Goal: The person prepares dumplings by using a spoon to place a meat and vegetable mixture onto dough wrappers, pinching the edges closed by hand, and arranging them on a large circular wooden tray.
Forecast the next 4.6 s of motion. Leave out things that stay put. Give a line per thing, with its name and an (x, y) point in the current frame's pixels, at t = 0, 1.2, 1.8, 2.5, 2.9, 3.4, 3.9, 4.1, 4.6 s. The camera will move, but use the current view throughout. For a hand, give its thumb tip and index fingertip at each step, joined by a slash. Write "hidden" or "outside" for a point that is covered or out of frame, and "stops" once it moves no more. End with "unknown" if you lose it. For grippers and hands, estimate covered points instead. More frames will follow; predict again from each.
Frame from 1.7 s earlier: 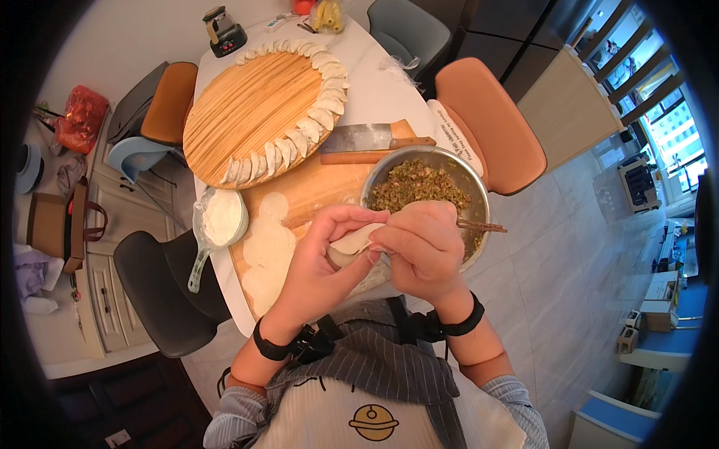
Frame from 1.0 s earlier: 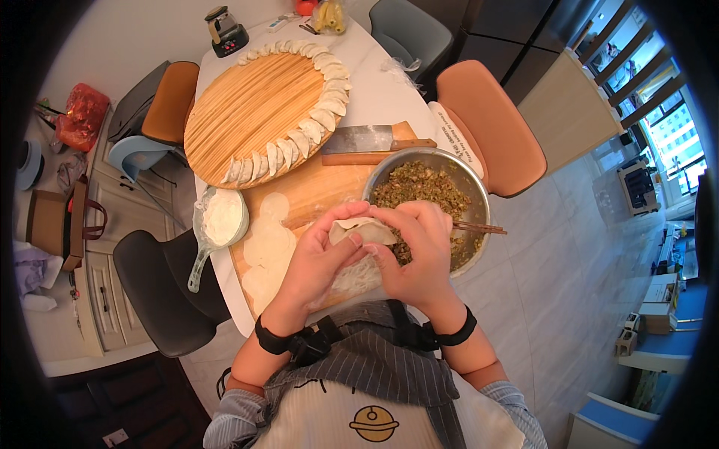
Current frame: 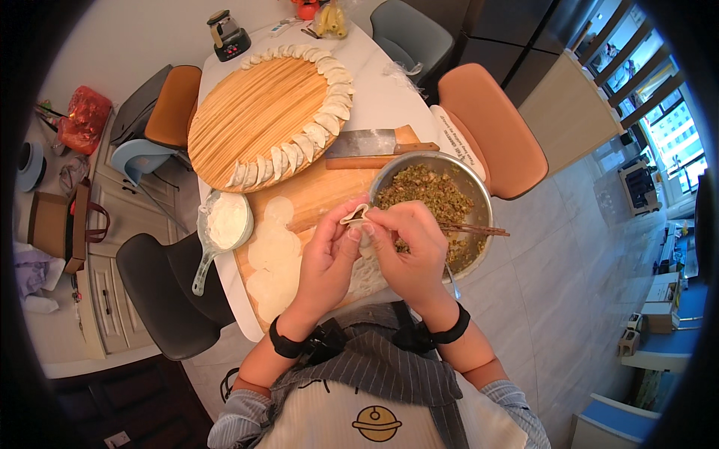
crescent dumpling: (358, 219) (356, 237) (361, 242) (354, 234) (344, 229) (344, 230) (337, 224) (336, 227) (350, 246)
left hand: (356, 230)/(358, 201) (341, 230)/(361, 206) (347, 235)/(369, 211) (321, 209)/(363, 190) (324, 209)/(360, 188) (323, 220)/(345, 188) unknown
right hand: (371, 225)/(375, 213) (361, 236)/(364, 220) (365, 238)/(365, 237) (378, 233)/(381, 213) (361, 228)/(359, 217) (370, 248)/(368, 237) (351, 263)/(339, 239) (351, 259)/(341, 233) (349, 261)/(349, 250)

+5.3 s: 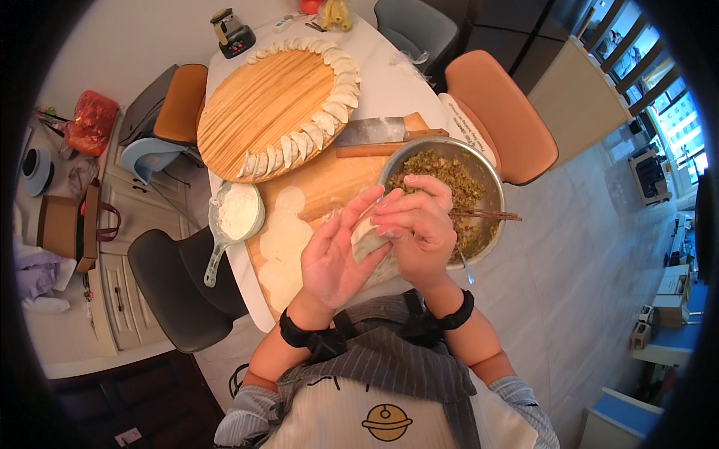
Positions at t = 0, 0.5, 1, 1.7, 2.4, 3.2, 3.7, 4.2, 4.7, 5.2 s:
crescent dumpling: (367, 237) (337, 239) (341, 262) (358, 253) (373, 240) (372, 245) (241, 170) (255, 164) (241, 163) (239, 162)
left hand: (332, 211)/(375, 190) (302, 214)/(346, 187) (312, 238)/(344, 230) (302, 258)/(317, 258) (293, 264)/(306, 263) (279, 261)/(292, 258) (260, 262)/(271, 254) (225, 237)/(226, 225) (249, 178)/(241, 157) (249, 175)/(240, 155)
right hand: (375, 230)/(377, 219) (353, 238)/(353, 206) (340, 274)/(339, 241) (361, 263)/(361, 248) (382, 235)/(391, 226) (373, 249)/(377, 238) (237, 165)/(251, 162) (253, 154)/(265, 153) (257, 157)/(260, 146) (265, 174)/(248, 149)

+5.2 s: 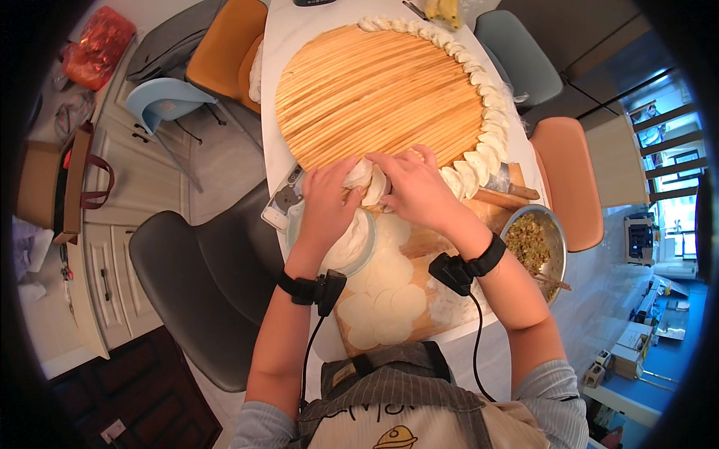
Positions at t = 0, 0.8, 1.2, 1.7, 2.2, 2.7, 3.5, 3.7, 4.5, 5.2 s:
round dough wrapper / dumpling: (402, 303) (402, 303) (402, 303) (401, 294) (407, 313) (439, 303) (460, 289) (460, 289) (452, 285) (448, 283)
metal spoon: (527, 306) (527, 306) (527, 306) (527, 306) (527, 306) (526, 304) (532, 290) (516, 286) (519, 296) (515, 297)
left hand: (358, 190)/(354, 160) (358, 191)/(347, 155) (337, 216)/(324, 185) (357, 313)/(365, 306) (375, 304)/(390, 289) (428, 300)/(435, 285) (454, 279)/(459, 270) (454, 278)/(458, 269) (448, 275)/(451, 268) (442, 274)/(446, 267)
right hand: (387, 199)/(373, 159) (418, 186)/(418, 151) (429, 289)/(433, 275) (415, 282)/(415, 272) (427, 315)/(425, 295) (529, 327)/(536, 310) (542, 301)/(543, 296) (527, 299)/(528, 294) (530, 304)/(530, 296) (528, 307)/(529, 300)

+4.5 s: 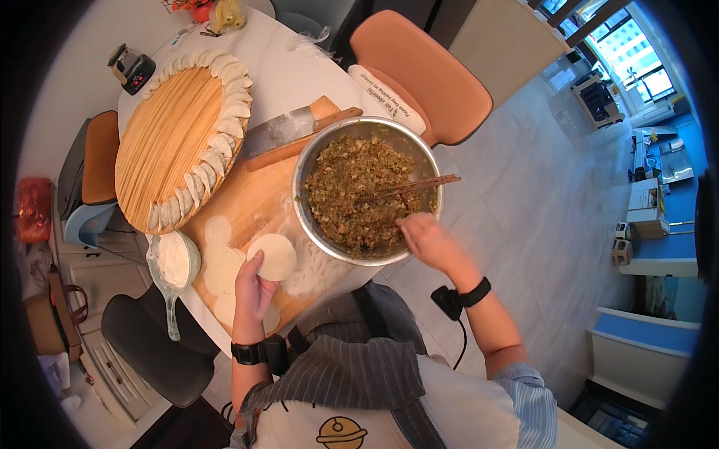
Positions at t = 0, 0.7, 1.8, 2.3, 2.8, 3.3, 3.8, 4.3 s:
round dough wrapper / dumpling: (272, 257) (268, 257) (273, 257) (272, 259) (276, 258) (304, 241) (296, 233) (283, 233)
metal spoon: (398, 228) (393, 231) (404, 221) (392, 231) (390, 238) (386, 219) (330, 239) (337, 231)
left hand: (256, 251)/(270, 241) (252, 252)/(266, 242) (257, 251)/(271, 241) (255, 255)/(270, 243) (261, 252)/(274, 242) (280, 228)/(306, 219) (265, 218)/(307, 205) (253, 219)/(292, 197)
right hand: (405, 232)/(400, 223) (404, 237)/(401, 227) (416, 225)/(411, 226) (401, 235)/(397, 234) (405, 231)/(395, 238) (418, 207)/(399, 212) (366, 281)/(348, 265) (374, 280)/(360, 260)

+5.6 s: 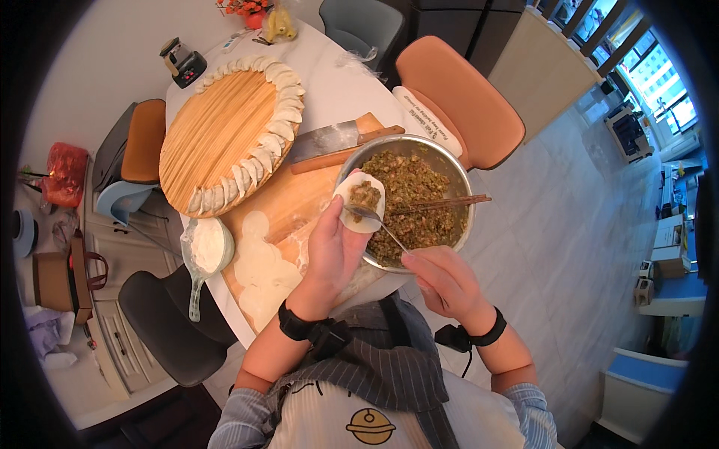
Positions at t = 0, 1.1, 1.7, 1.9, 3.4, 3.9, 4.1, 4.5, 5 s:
round dough wrapper / dumpling: (361, 202) (362, 223) (374, 246) (370, 257) (310, 233) (305, 240) (301, 237) (296, 243) (300, 248)
metal spoon: (389, 232) (430, 246) (407, 267) stops
left hand: (338, 196)/(362, 176) (339, 206)/(370, 199) (350, 224)/(387, 217) (374, 267)/(395, 234) (316, 247)/(306, 218) (315, 249)/(302, 223) (311, 250)/(297, 228) (305, 252)/(292, 231) (319, 257)/(300, 220)
right hand: (413, 277)/(407, 258) (435, 278)/(432, 258) (402, 267)/(400, 270) (392, 263)/(394, 261) (328, 248)/(331, 222) (331, 235)/(332, 234) (325, 234)/(324, 223) (308, 246)/(301, 218) (325, 236)/(319, 227)

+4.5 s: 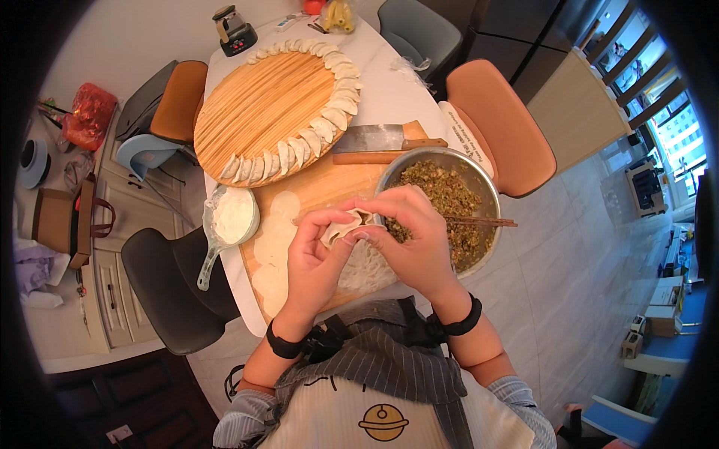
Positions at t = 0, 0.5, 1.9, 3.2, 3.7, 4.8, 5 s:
round dough wrapper / dumpling: (349, 228) (354, 233) (351, 225) (361, 234) hidden (350, 275) (361, 261)
left hand: (354, 238)/(346, 216) (369, 246)/(357, 206) (329, 217)/(359, 194) (322, 217)/(367, 203) (324, 217)/(370, 205) (293, 268)/(308, 264) (279, 273)/(293, 268)
right hand: (363, 233)/(364, 204) (381, 226)/(381, 217) (366, 224)/(366, 213) (359, 240)/(361, 229) (351, 243)/(353, 239) (355, 281)/(351, 267) (359, 269)/(360, 256)

